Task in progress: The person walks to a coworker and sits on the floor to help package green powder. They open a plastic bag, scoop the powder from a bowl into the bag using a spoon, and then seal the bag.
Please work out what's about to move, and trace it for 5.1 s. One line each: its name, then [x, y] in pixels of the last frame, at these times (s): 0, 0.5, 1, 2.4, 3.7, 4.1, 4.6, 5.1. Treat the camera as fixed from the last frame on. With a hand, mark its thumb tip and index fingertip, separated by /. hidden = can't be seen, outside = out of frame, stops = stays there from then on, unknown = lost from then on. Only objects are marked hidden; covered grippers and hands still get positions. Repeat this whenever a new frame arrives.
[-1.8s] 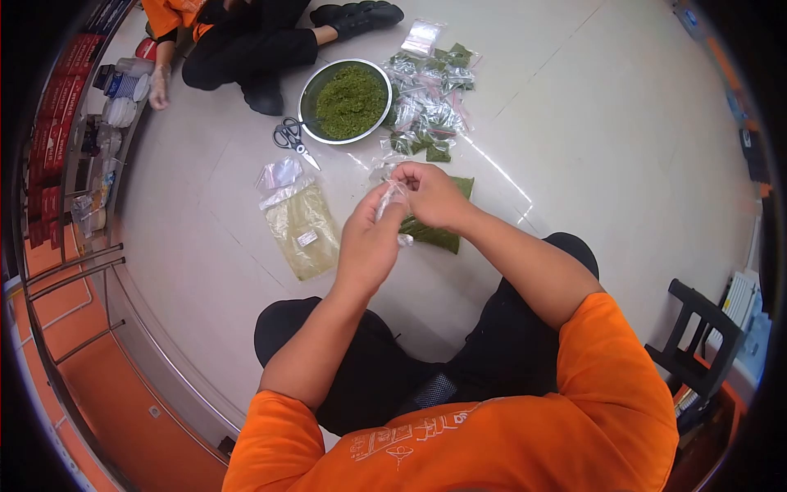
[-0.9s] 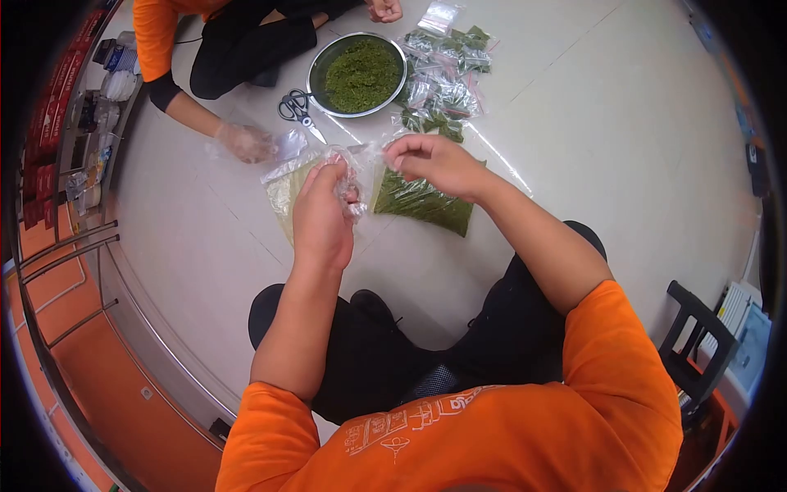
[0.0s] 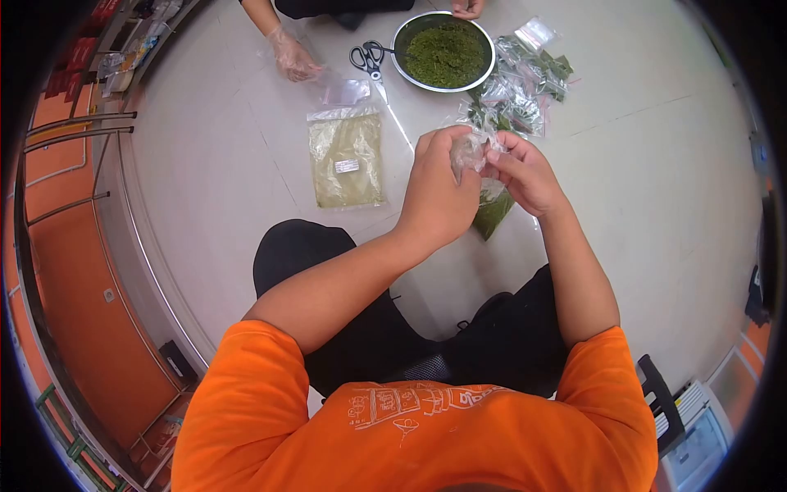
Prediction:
clear disposable plastic glove: [476, 153] [481, 169] [483, 165] [477, 163] [478, 167] [478, 170] [486, 172] [487, 174]
left hand: [474, 166]/[459, 132] [487, 180]/[477, 167] [481, 173]/[472, 166] [463, 146]/[465, 153] [470, 153]/[468, 160] [480, 155]/[473, 161] [485, 169]/[476, 169] [483, 171]/[474, 175]

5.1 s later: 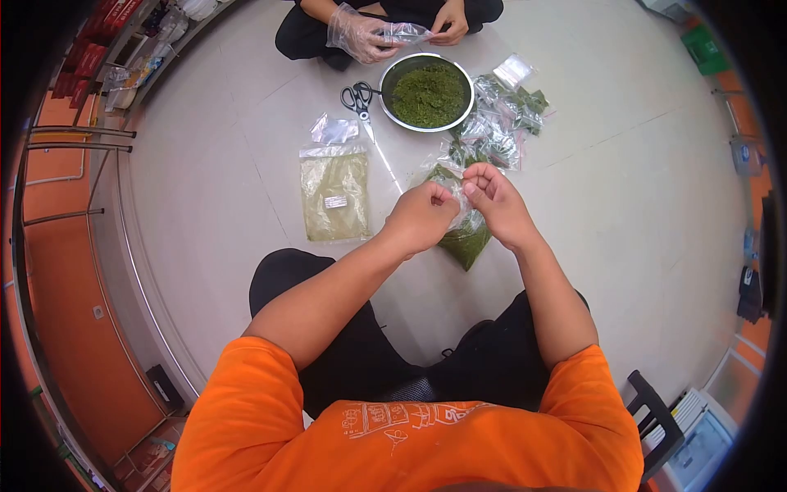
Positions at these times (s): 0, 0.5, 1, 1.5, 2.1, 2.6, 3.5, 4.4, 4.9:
clear disposable plastic glove: [462, 207] [463, 202] [466, 208] [470, 199] [441, 192] [477, 201] [481, 200] [471, 197] [474, 194]
left hand: [458, 203]/[450, 208] [452, 198]/[441, 196] [460, 215]/[446, 207] [457, 209]/[451, 197] [430, 218]/[435, 208] [471, 185]/[473, 181] [478, 198]/[469, 175] [465, 186]/[459, 172] [470, 201]/[460, 187]
right hand: [465, 187]/[463, 177] [466, 183]/[462, 175] [461, 189]/[460, 182] [478, 170]/[478, 167] [463, 172]/[466, 167] [477, 237]/[479, 214] [492, 190]/[487, 187] [481, 189]/[479, 180] [479, 188]/[475, 184]

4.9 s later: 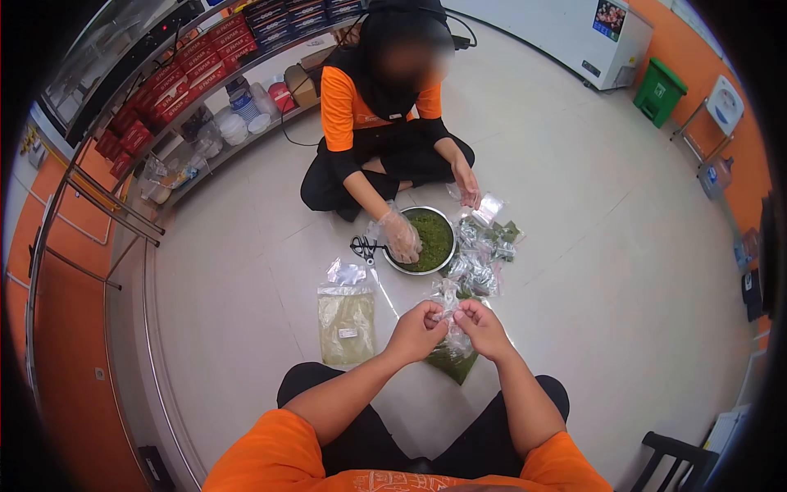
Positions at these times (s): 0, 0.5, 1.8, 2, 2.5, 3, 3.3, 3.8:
clear disposable plastic glove: [451, 319] [455, 330] [455, 339] [454, 341] [456, 341] [458, 347] [453, 342] [447, 341]
left hand: [448, 324]/[441, 315] [451, 335]/[446, 319] [446, 328]/[444, 326] [451, 334]/[447, 333] [452, 339]/[446, 338] [446, 334]/[458, 328] stops
right hand: [455, 314]/[453, 311] [460, 314]/[458, 312] [494, 301]/[502, 277] [723, 185]/[725, 150] unknown

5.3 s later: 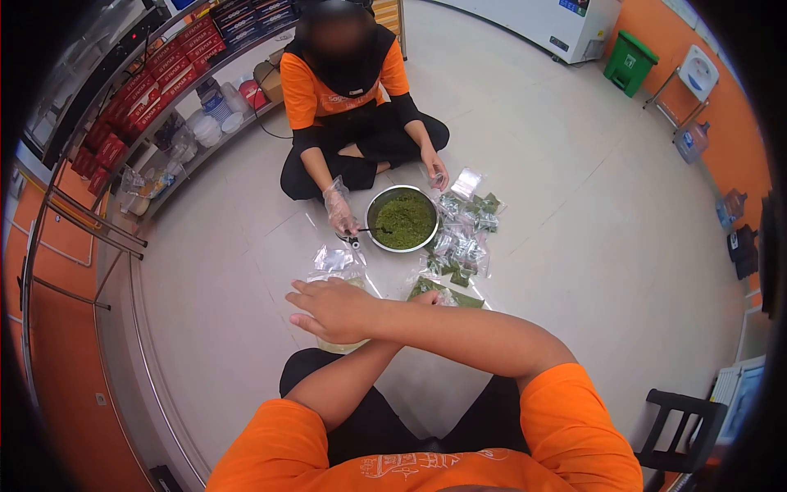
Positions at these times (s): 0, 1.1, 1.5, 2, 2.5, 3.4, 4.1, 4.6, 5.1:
clear disposable plastic glove: [440, 296] [446, 303] [447, 303] [446, 296] [449, 299] [449, 293] [445, 290] [445, 294] [454, 279]
left hand: [447, 306]/[443, 308] [443, 297]/[441, 293] [443, 288]/[441, 283] [440, 283]/[435, 279] [441, 291]/[436, 281] [438, 286]/[437, 278] [436, 288]/[432, 280] stops
right hand: [297, 320]/[292, 296] [452, 284]/[461, 260] [448, 286]/[445, 273] [452, 283]/[451, 269] [449, 283]/[450, 267] [448, 293]/[443, 279] [455, 281]/[451, 281] [457, 280]/[456, 276] [487, 259]/[486, 259]

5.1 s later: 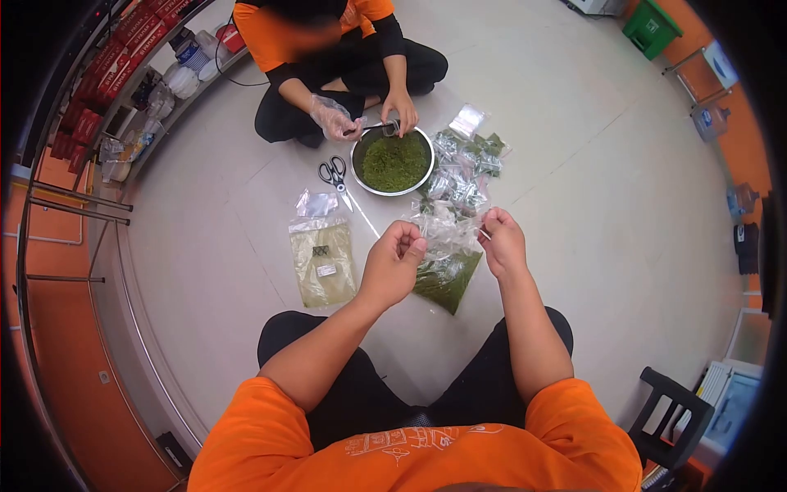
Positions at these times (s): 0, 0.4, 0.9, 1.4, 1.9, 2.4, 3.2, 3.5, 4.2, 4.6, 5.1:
clear disposable plastic glove: [448, 234] [433, 235] [427, 246] [434, 257] [442, 250] [429, 244] [446, 251] [437, 240] [442, 242] [445, 240] [408, 250]
left hand: [422, 241]/[419, 240] [388, 219]/[387, 217] [407, 225]/[405, 224] [422, 232]/[419, 231] [440, 257]/[428, 243] [414, 234]/[408, 224] [447, 251]/[445, 246] [423, 236]/[413, 228] [430, 246]/[420, 238] [430, 250]/[418, 249] [399, 205]/[384, 212]
right hand: [488, 211]/[486, 211] [482, 211]/[478, 212] [438, 240]/[439, 212] [442, 241]/[441, 238] [452, 226]/[449, 220] [443, 251]/[443, 248] [452, 238]/[458, 235] [451, 235]/[458, 227] [449, 241]/[459, 236] [450, 227]/[461, 228] [422, 286]/[425, 272]

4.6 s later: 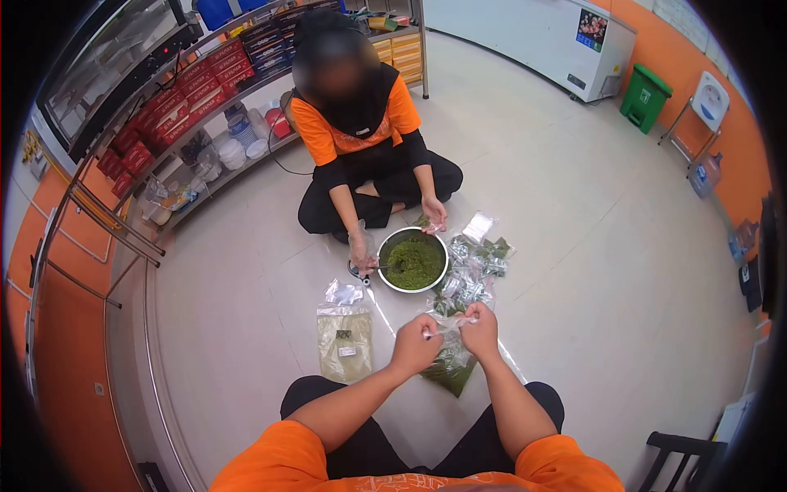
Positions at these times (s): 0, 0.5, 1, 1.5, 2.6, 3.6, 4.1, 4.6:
clear disposable plastic glove: [451, 328] [422, 333] [413, 340] [403, 341] [446, 338] [468, 422] [479, 415] [475, 422]
left hand: [439, 336]/[429, 334] [417, 299]/[405, 304] [412, 302]/[398, 307] [389, 294]/[388, 283] [429, 424]/[416, 423] [427, 451]/[420, 422] [427, 431]/[419, 427] [417, 442]/[413, 438]
right hand: [456, 319]/[465, 319] [430, 360]/[433, 350] [424, 379]/[422, 366] [429, 381]/[417, 364] [451, 333]/[448, 329] [468, 435]/[460, 433] [477, 420]/[462, 422] [487, 435]/[477, 435]

